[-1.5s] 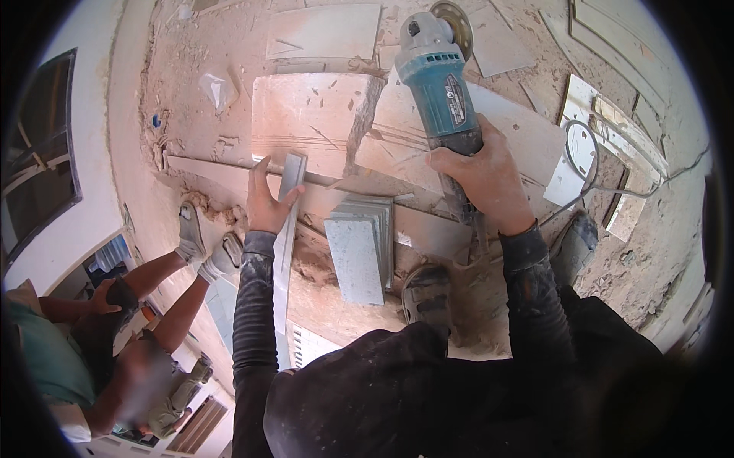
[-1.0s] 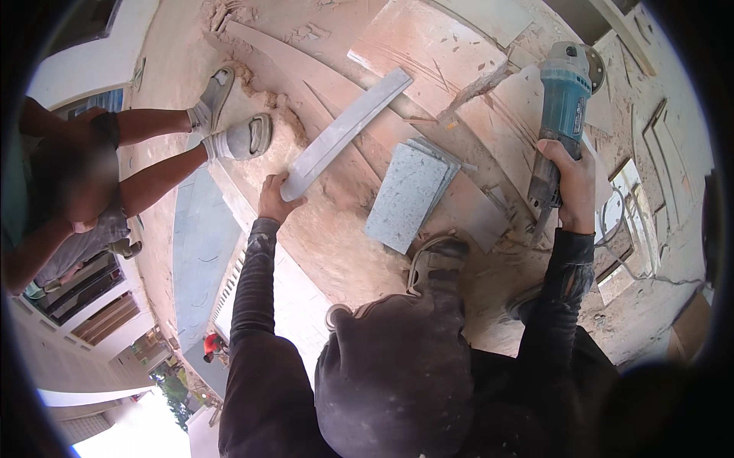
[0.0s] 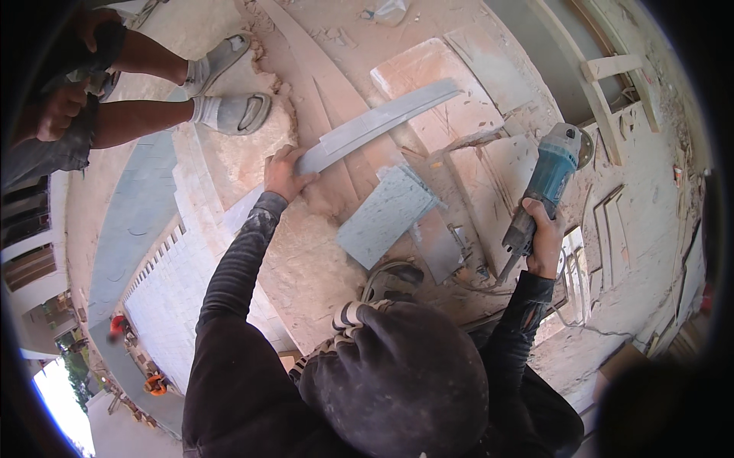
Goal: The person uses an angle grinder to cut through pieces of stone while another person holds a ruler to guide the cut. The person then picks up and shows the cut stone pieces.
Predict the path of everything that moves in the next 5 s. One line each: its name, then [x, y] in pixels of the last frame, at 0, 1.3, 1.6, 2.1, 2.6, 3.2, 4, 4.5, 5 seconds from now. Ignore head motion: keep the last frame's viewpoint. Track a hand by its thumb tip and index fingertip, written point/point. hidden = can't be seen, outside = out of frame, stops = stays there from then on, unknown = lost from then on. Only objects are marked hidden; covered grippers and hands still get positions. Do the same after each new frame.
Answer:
teal angle grinder: [548, 183] [539, 183] [537, 185] [531, 169] [440, 126] [388, 127] [360, 143] [321, 172] [326, 168]
short gray stone strip: [384, 118] [407, 102] [410, 101] [460, 94] [417, 111] stops
long gray stone strip: [327, 152] [340, 128] [341, 127] [411, 100] [343, 145] stops
left hand: [315, 177]/[306, 152] [447, 87]/[456, 70] [450, 86]/[457, 72] [448, 107]/[441, 94] [425, 229]/[416, 208] [388, 226]/[384, 206] [370, 233]/[370, 239] [301, 183]/[287, 159] [303, 183]/[288, 161]
right hand: [529, 201]/[532, 198] [519, 208]/[525, 202] [517, 210]/[524, 204] [507, 200]/[515, 195] [417, 164]/[426, 154] [371, 171]/[390, 161] [358, 190]/[387, 169] [325, 210]/[348, 193] [327, 207]/[350, 191]

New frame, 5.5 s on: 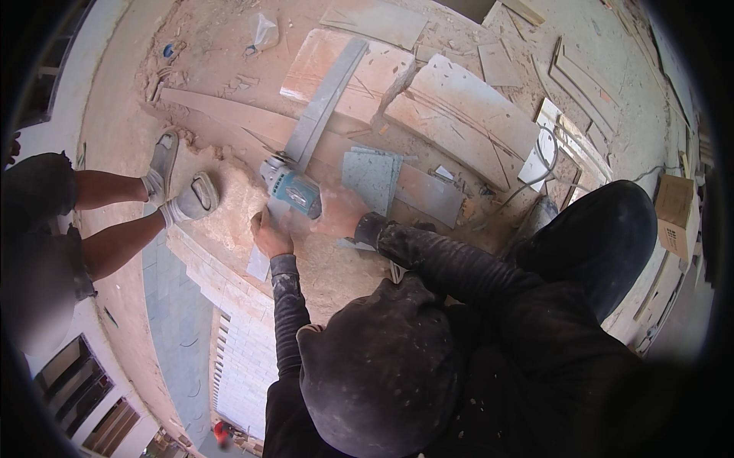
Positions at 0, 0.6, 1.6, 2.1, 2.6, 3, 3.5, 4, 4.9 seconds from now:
teal angle grinder: [294, 190] [292, 191] [446, 74] [466, 77] [473, 81] [469, 81] [398, 84] [292, 135] [296, 131]
short gray stone strip: [325, 100] [325, 100] [321, 97] [291, 81] [218, 79] hidden hidden hidden hidden
long gray stone strip: [298, 153] [298, 153] [298, 153] [298, 153] [298, 153] [299, 151] [294, 118] [300, 104] [307, 99]
left hand: [288, 215]/[266, 206] [289, 214]/[266, 205] [307, 143]/[288, 135] [276, 133]/[265, 132] [243, 148]/[216, 143] [303, 181]/[282, 162] [303, 139]/[280, 122] [291, 162]/[265, 155] [289, 163]/[265, 152]
right hand: [314, 223]/[326, 195] [314, 221]/[324, 194] [442, 110]/[456, 102] [461, 111]/[471, 106] [467, 114]/[476, 111] [465, 116]/[474, 112] [404, 124]/[417, 108] [318, 164]/[329, 137] [316, 161]/[327, 135]

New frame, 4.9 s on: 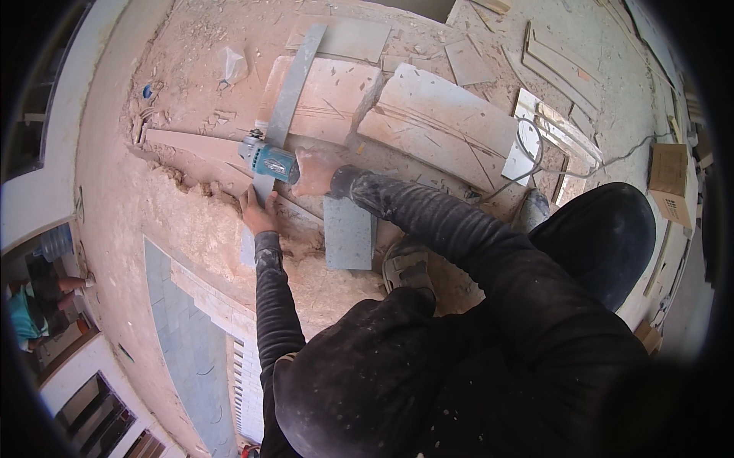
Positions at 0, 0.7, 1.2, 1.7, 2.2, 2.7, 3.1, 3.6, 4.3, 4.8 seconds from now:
teal angle grinder: [274, 163] [273, 162] [274, 163] [269, 161] [280, 164] [289, 168] [285, 165] [270, 161] [287, 167] [284, 164]
right hand: [297, 189]/[305, 161] [299, 191]/[306, 163] [299, 190]/[306, 162] [294, 185]/[300, 162] [303, 191]/[310, 168] [313, 197]/[322, 169] [311, 192]/[316, 172] [295, 187]/[299, 167] [312, 194]/[317, 173] [309, 192]/[316, 169]

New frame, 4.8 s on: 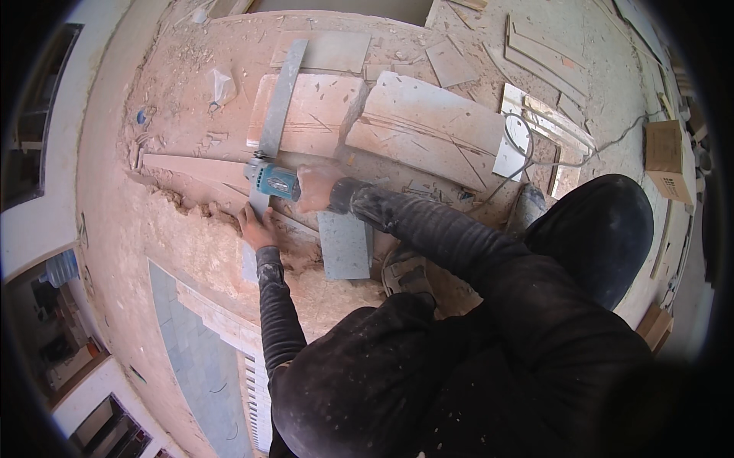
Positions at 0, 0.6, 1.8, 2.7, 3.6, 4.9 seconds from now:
teal angle grinder: [276, 181] [263, 177] [269, 178] [279, 182] [262, 178] [271, 180]
right hand: [303, 206]/[308, 183] [289, 201]/[292, 182] [298, 203]/[299, 183] [305, 207]/[311, 181] [291, 201]/[293, 182] [298, 202]/[299, 184]

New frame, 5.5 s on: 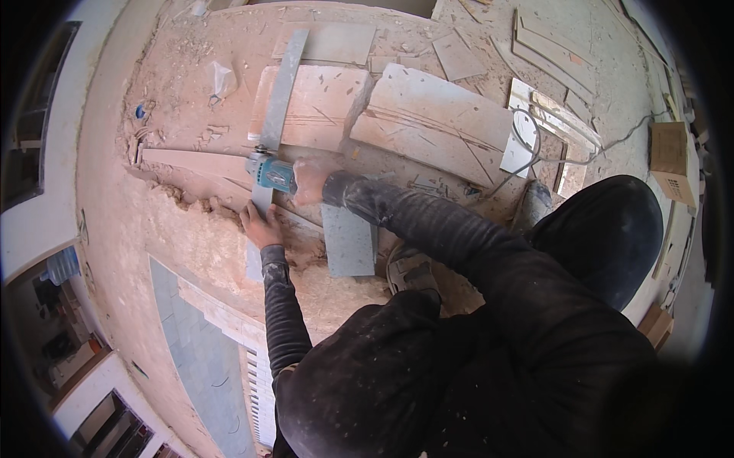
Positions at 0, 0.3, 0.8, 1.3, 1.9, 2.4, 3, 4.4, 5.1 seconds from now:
teal angle grinder: [275, 174] [268, 173] [265, 174] [271, 177] [262, 171] [371, 66] [467, 57] [431, 65] [396, 43]
long gray stone strip: [271, 140] [271, 140] [271, 140] [271, 140] [262, 209] [258, 112] [290, 64] [201, 231] [207, 269]
cut gray stone piece: hidden hidden [284, 82] [284, 82] [284, 82] [284, 82] [288, 94] [199, 224] [207, 260]
right hand: [301, 198]/[305, 179] [297, 195]/[297, 178] [293, 197]/[294, 175] [299, 201]/[300, 184] [288, 199]/[294, 176] [384, 107]/[402, 84] [471, 92]/[480, 89] [444, 98]/[447, 88] [406, 81]/[415, 65]

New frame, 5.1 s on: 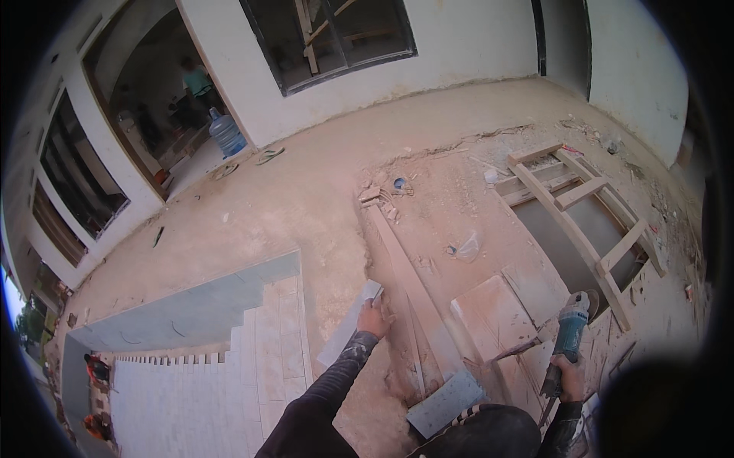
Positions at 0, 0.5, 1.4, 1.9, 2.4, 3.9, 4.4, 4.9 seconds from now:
teal angle grinder: [569, 334] [577, 319] [620, 328] [624, 351] [624, 361] [630, 353] stops
left hand: [397, 319]/[380, 301] [548, 382]/[553, 362] [620, 395]/[620, 378] [421, 379]/[411, 374] [529, 431]/[527, 410] outside/[577, 443] outside/[582, 451] outside/[582, 453]
right hand: [557, 358]/[564, 352] [563, 339]/[567, 335] [597, 359]/[591, 354] [613, 361]/[608, 363] [619, 370]/[613, 371] [622, 362]/[615, 362] stops

